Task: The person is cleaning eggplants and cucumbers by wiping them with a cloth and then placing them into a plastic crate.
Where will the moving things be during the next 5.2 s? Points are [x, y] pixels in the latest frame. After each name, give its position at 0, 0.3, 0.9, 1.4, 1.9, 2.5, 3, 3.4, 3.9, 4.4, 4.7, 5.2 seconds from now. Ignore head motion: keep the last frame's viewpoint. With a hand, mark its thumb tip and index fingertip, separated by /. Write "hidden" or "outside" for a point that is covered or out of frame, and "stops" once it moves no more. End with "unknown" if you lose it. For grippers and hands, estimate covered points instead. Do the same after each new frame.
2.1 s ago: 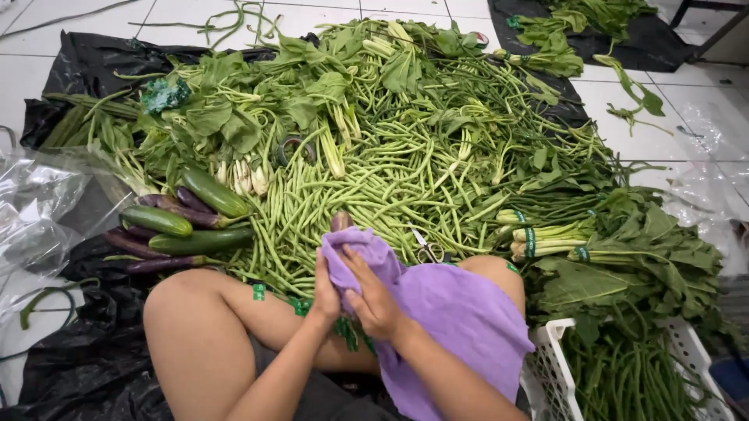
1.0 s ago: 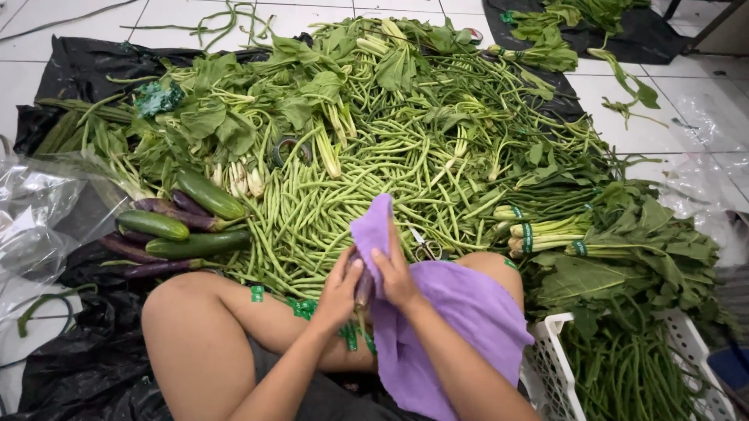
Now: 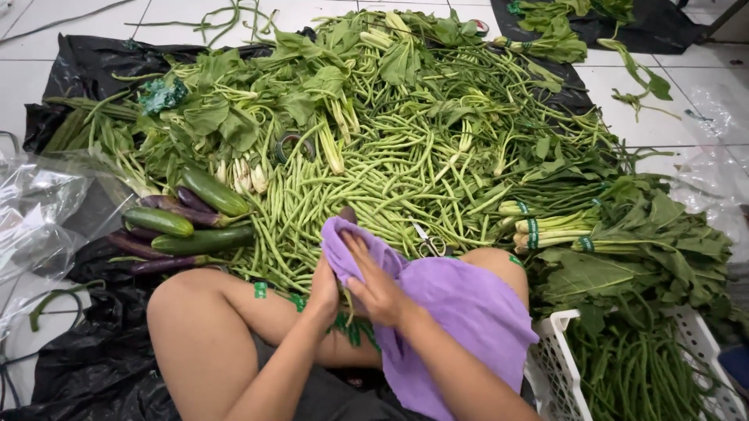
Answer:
purple cloth: [445, 320] [451, 317] [451, 316] [460, 319] [459, 316] [453, 318] stops
purple eggplant: [348, 246] [362, 274] [362, 276] [385, 295] [393, 271] [378, 281] [372, 287] [342, 249] [363, 277] [376, 281] [350, 274] [349, 271]
left hand: [345, 253]/[348, 244] [358, 255]/[356, 243] [361, 261]/[357, 243] [380, 293]/[383, 267] [393, 286]/[389, 253] [365, 267]/[387, 285] [370, 273]/[385, 273] [350, 267]/[367, 266] [364, 257]/[374, 251] [373, 267]/[384, 258] [355, 261]/[361, 254] [360, 270]/[348, 249]
right hand: [347, 280]/[340, 240] [373, 245]/[373, 211] [377, 251]/[374, 214] [392, 246]/[375, 248] [437, 226]/[424, 226] [391, 232]/[376, 215] [370, 244]/[343, 230] [347, 289]/[331, 251] [371, 239]/[365, 209] [387, 234]/[385, 204] [357, 276]/[342, 242] [359, 275]/[357, 228]

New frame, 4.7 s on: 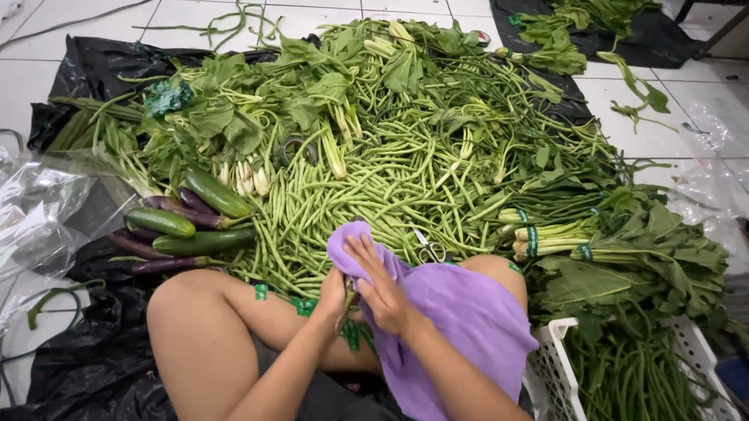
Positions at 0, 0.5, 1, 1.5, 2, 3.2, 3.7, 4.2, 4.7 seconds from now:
purple eggplant: [351, 278] [350, 275] [358, 274] [371, 279] [371, 270] [372, 279] [364, 276] [359, 270] [385, 277]
left hand: [357, 266]/[363, 259] [361, 275]/[350, 254] [347, 259]/[363, 255] [370, 263]/[376, 256] [375, 274]/[372, 252] [374, 266]/[371, 255] [363, 254]/[357, 251] [359, 252]/[356, 236] [387, 289]/[384, 258]
right hand: [358, 280]/[343, 247] [360, 279]/[358, 232] [368, 262]/[364, 224] [373, 249]/[362, 220] [379, 244]/[373, 219] [382, 245]/[366, 218] [370, 273]/[354, 236] [363, 266]/[359, 230] [403, 231]/[385, 238]

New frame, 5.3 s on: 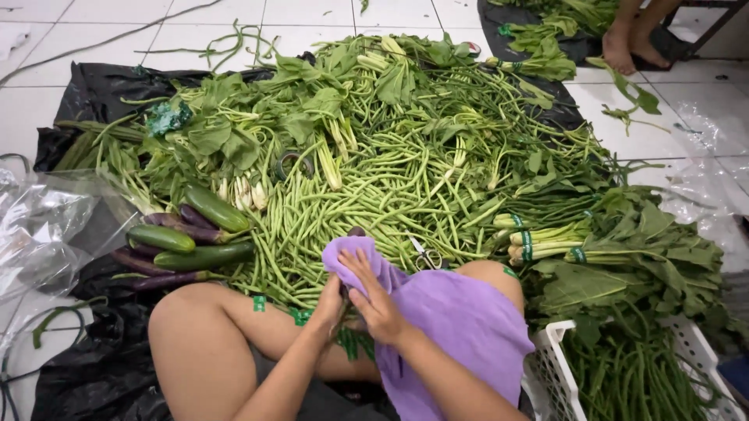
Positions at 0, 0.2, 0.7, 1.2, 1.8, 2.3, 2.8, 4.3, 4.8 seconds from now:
purple cloth: [445, 330] [446, 328] [457, 324] [450, 326] [457, 328] [454, 330] [458, 331] [395, 329] [385, 340]
purple eggplant: [352, 263] [360, 292] [391, 282] [362, 255] [380, 284] [349, 264] [372, 271] outside outside
left hand: [346, 273]/[357, 263] [361, 282]/[367, 294] [389, 303]/[391, 268] [366, 279]/[359, 251] [371, 277]/[377, 259] [342, 263]/[339, 248] [356, 269]/[366, 249] [346, 290]/[355, 279] [344, 285]/[353, 279]
right hand: [350, 289]/[339, 258] [366, 268]/[345, 249] [416, 235]/[410, 234] [375, 258]/[388, 249] [382, 253]/[382, 225] [380, 279]/[374, 268] [378, 263]/[370, 264] outside outside

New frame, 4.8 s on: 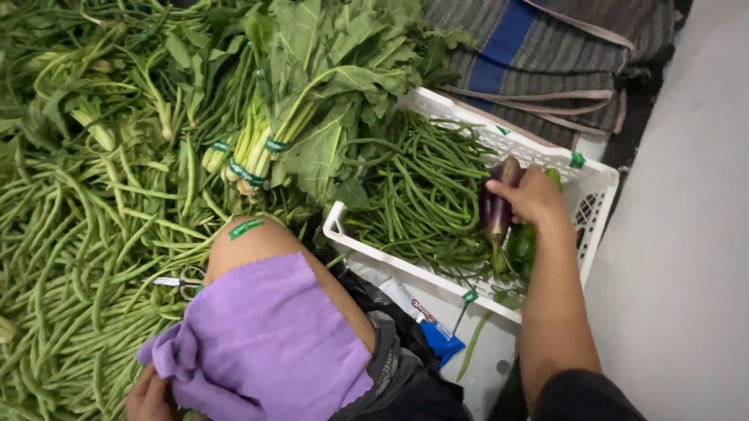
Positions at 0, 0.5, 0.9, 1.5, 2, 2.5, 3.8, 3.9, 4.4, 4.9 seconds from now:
purple cloth: [263, 345] [259, 357] [230, 354] [199, 393] [243, 348] [261, 313] [243, 322] [230, 338] outside [192, 411]
purple eggplant: [502, 199] [483, 232] [483, 232] hidden hidden hidden hidden hidden hidden hidden
green cucumber: outside outside outside outside outside outside outside outside [71, 417] [140, 370]
left hand: [166, 372]/[171, 351] [176, 386]/[152, 357] outside/[84, 411] outside [84, 420]/[94, 419] outside outside outside outside [92, 416]/[116, 369]
right hand: [492, 187]/[518, 189] [225, 318]/[209, 309] outside/[122, 420] outside [107, 413]/[131, 393] [138, 307]/[152, 296] [173, 296]/[161, 284] [155, 313]/[143, 291] outside outside

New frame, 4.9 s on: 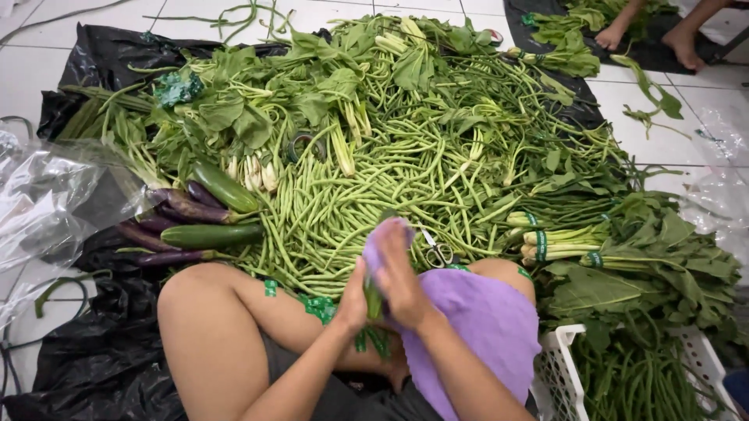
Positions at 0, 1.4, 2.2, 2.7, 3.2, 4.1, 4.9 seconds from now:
green cucumber: [378, 267] [390, 269] [395, 274] [395, 274] [395, 283] [368, 287] [395, 290]
left hand: [355, 259]/[376, 253] [409, 298]/[384, 258] [406, 295]/[396, 274] [408, 300]/[398, 275] [409, 301]/[401, 277] [361, 258]/[371, 257] [397, 275]/[387, 265]
right hand: [377, 265]/[374, 231] [412, 236]/[395, 247] [434, 230]/[417, 234] [433, 232]/[421, 236] [426, 224]/[420, 234] [368, 268]/[366, 247] [394, 241]/[413, 218]

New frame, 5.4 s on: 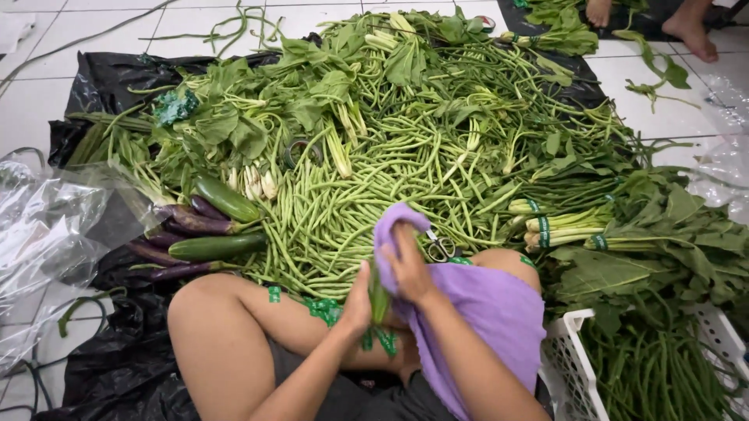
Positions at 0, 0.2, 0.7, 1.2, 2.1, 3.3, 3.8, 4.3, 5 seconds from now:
purple cloth: [468, 320] [477, 322] [475, 322] [474, 322] [465, 318] [467, 322] [451, 324] [466, 323] [466, 319]
green cucumber: [379, 285] [385, 277] [386, 272] [386, 279] [366, 257] [363, 262] [349, 248] [383, 258] [396, 271]
left hand: [364, 255]/[385, 260] [364, 256]/[390, 267] [384, 262]/[377, 254] [385, 269]/[379, 259] [357, 255]/[357, 245] [364, 260]/[355, 250] [347, 249]/[341, 242] [379, 256]/[370, 240] [394, 269]/[395, 259]
right hand: [377, 242]/[385, 215] [409, 230]/[401, 221] [403, 235]/[408, 212] [398, 236]/[406, 209] [365, 265]/[375, 234] [369, 275]/[371, 243] [354, 299]/[355, 261] [386, 265]/[398, 240] [429, 225]/[421, 234]

